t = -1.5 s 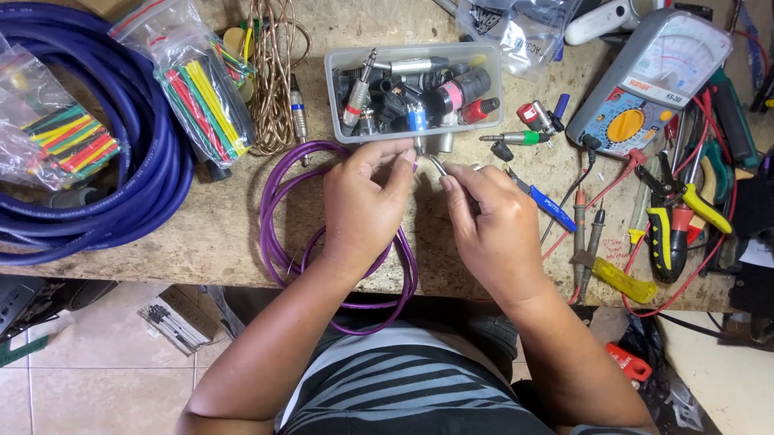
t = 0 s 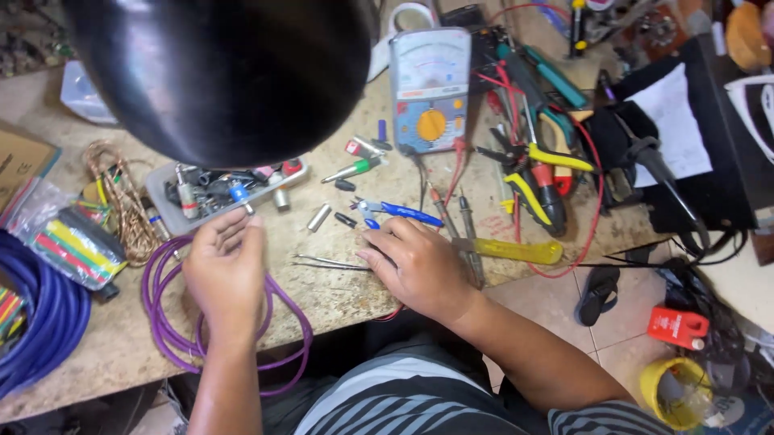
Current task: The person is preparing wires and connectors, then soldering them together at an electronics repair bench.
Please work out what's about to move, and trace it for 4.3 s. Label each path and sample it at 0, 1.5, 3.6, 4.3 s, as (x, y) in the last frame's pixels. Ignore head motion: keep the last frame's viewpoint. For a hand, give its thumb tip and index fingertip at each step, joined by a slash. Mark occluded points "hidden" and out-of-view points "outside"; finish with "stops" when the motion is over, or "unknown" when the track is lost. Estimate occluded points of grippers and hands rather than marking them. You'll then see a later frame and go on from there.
purple coiled cable: (224, 312) (219, 316) (205, 323) (214, 319)
blue-handled flush cutters: (387, 216) (363, 235) (320, 239) (320, 239)
left hand: (259, 223)/(243, 213) (260, 246)/(249, 240) (253, 248)/(236, 229) (245, 241)/(234, 225)
right hand: (364, 250)/(364, 236) (383, 230)/(379, 217) outside (293, 254)/(271, 238)

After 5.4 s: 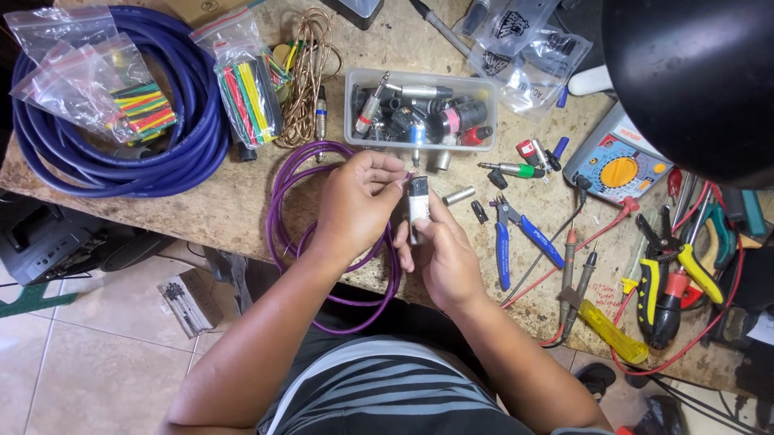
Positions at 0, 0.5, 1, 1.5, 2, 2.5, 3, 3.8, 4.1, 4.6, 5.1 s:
white lighter with black top: (418, 208) (427, 198) (468, 196) (486, 209) (495, 215) stops
left hand: (398, 186)/(399, 168) (397, 191)/(402, 169) (407, 185)/(403, 158) (412, 185)/(400, 160) (405, 184)/(398, 159) (414, 184)/(398, 163) (419, 179)/(403, 166) (382, 188)/(370, 178) (237, 277)/(239, 279) (289, 272)/(269, 268) (234, 250)/(247, 251)
right hand: (416, 222)/(409, 177) (431, 218)/(416, 174) (471, 213)/(456, 171) (487, 219)/(491, 193) (421, 215)/(414, 171) (439, 219)/(440, 184) (678, 268)/(690, 243) (771, 327)/(768, 315) unknown

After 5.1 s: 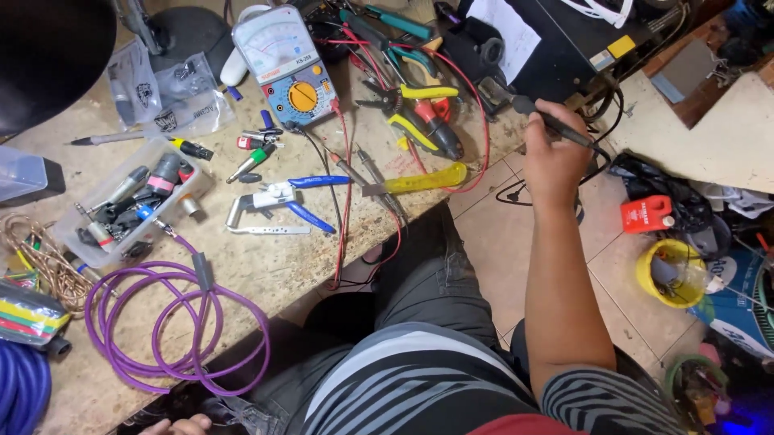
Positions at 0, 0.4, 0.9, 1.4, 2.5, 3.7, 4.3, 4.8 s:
gray soldering iron: (547, 120) (548, 124) (571, 132) (566, 117) (567, 117) (280, 239) (242, 243) (233, 246)
thin solder wire: hidden hidden hidden hidden (129, 324) (130, 260) stops
left hand: (141, 418)/(159, 407) (84, 402)/(111, 365) unknown
right hand: (537, 120)/(533, 107) (541, 124)/(538, 114) (561, 124)/(562, 113) (566, 108)/(553, 116) (565, 114)/(567, 106) (274, 240)/(277, 224) (240, 244)/(239, 230) (231, 248)/(230, 233)

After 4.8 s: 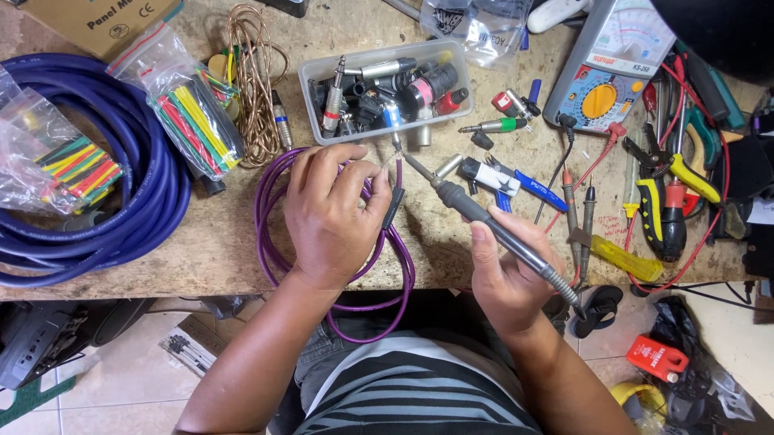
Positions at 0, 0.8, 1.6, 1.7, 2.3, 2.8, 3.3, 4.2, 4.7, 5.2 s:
purple coiled cable: (335, 242) (335, 242) (335, 242) (335, 242) (333, 244) (333, 244) (332, 245) (337, 250) (353, 255) (356, 257)
gray soldering iron: (490, 224) (485, 227) (483, 224) (484, 225) (484, 225) (489, 228) (542, 247) outside outside outside
thin solder wire: (388, 160) (388, 162) (387, 158) (391, 164) (408, 195) (406, 192) (410, 194) hidden hidden hidden
left hand: (377, 164)/(370, 175) (381, 164)/(374, 177) (382, 164)/(375, 172) (386, 168)/(374, 179) (399, 180)/(372, 208) (400, 179)/(375, 206) (404, 180)/(377, 208) (399, 181)/(372, 209) (406, 181)/(388, 216) (354, 155)/(332, 186)
right hand: (486, 224)/(499, 209) (472, 226)/(489, 217) (474, 224)/(489, 215) (472, 225)/(489, 215) (472, 226)/(489, 214) (482, 232)/(498, 221) (536, 249)/(558, 238) outside outside outside

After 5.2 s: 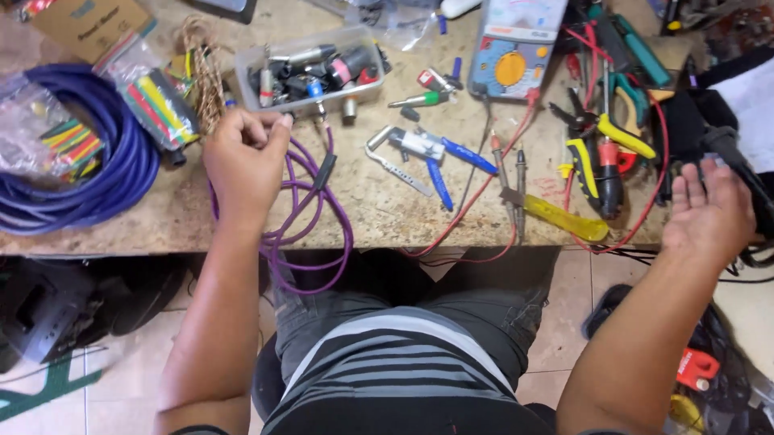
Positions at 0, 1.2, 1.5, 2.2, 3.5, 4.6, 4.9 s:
purple coiled cable: (288, 211) (271, 209) (272, 207) (272, 208) (272, 216) (272, 204) (267, 214)
small metal jack plug: (322, 112) (322, 112) (322, 112) (322, 112) hidden (376, 177) (372, 187)
black heat-shrink sleeve: (324, 172) (323, 135) (320, 125) (318, 121) hidden (344, 189) (340, 199)
left hand: (281, 124)/(257, 146) (337, 141)/(320, 137) (335, 132)/(316, 130) (332, 125)/(315, 122) (294, 105)/(300, 117) (333, 191)/(343, 181) (327, 202)/(338, 193)
right hand: (722, 175)/(724, 172) (355, 92)/(352, 86) (355, 89)/(352, 88) (352, 90)/(351, 87) (311, 111)/(317, 142) (371, 179)/(375, 166) (360, 193)/(367, 178)

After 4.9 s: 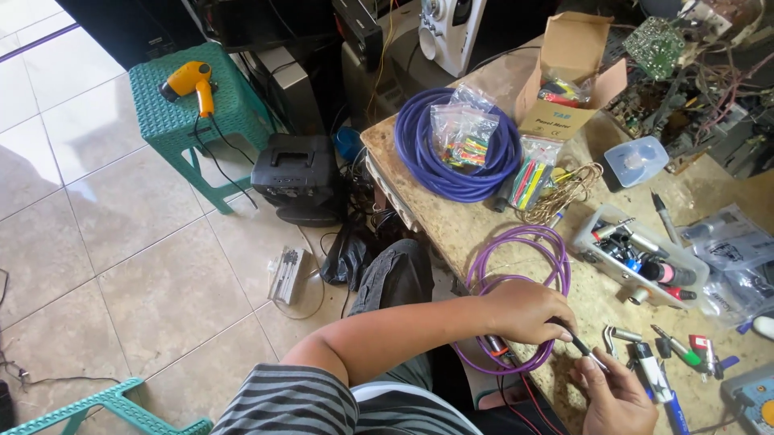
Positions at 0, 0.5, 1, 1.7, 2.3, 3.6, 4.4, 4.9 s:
purple coiled cable: (515, 292) (514, 292) (521, 294) (530, 298) (534, 297) (535, 297) (535, 296) (529, 305)
small metal jack plug: (597, 361) (579, 349) (578, 347) (585, 356) (586, 357) (586, 355) (597, 360) (579, 347)
black heat-shrink sleeve: (580, 346) (570, 339) (566, 333) (579, 349) hidden (586, 352) (582, 343) (556, 327)
left hand: (568, 336)/(573, 337) (569, 339)/(569, 335) (563, 341)/(575, 335) (577, 351)/(584, 349) (581, 351)/(587, 352) (578, 350)/(588, 345) (561, 336)/(573, 330) (538, 320)/(543, 313)
right hand: (586, 355)/(597, 351) (580, 354)/(590, 347) (578, 357)/(592, 350) (591, 364)/(598, 360) (589, 364)/(596, 359) (589, 362)/(597, 353) (590, 362)/(597, 354) outside/(761, 424)

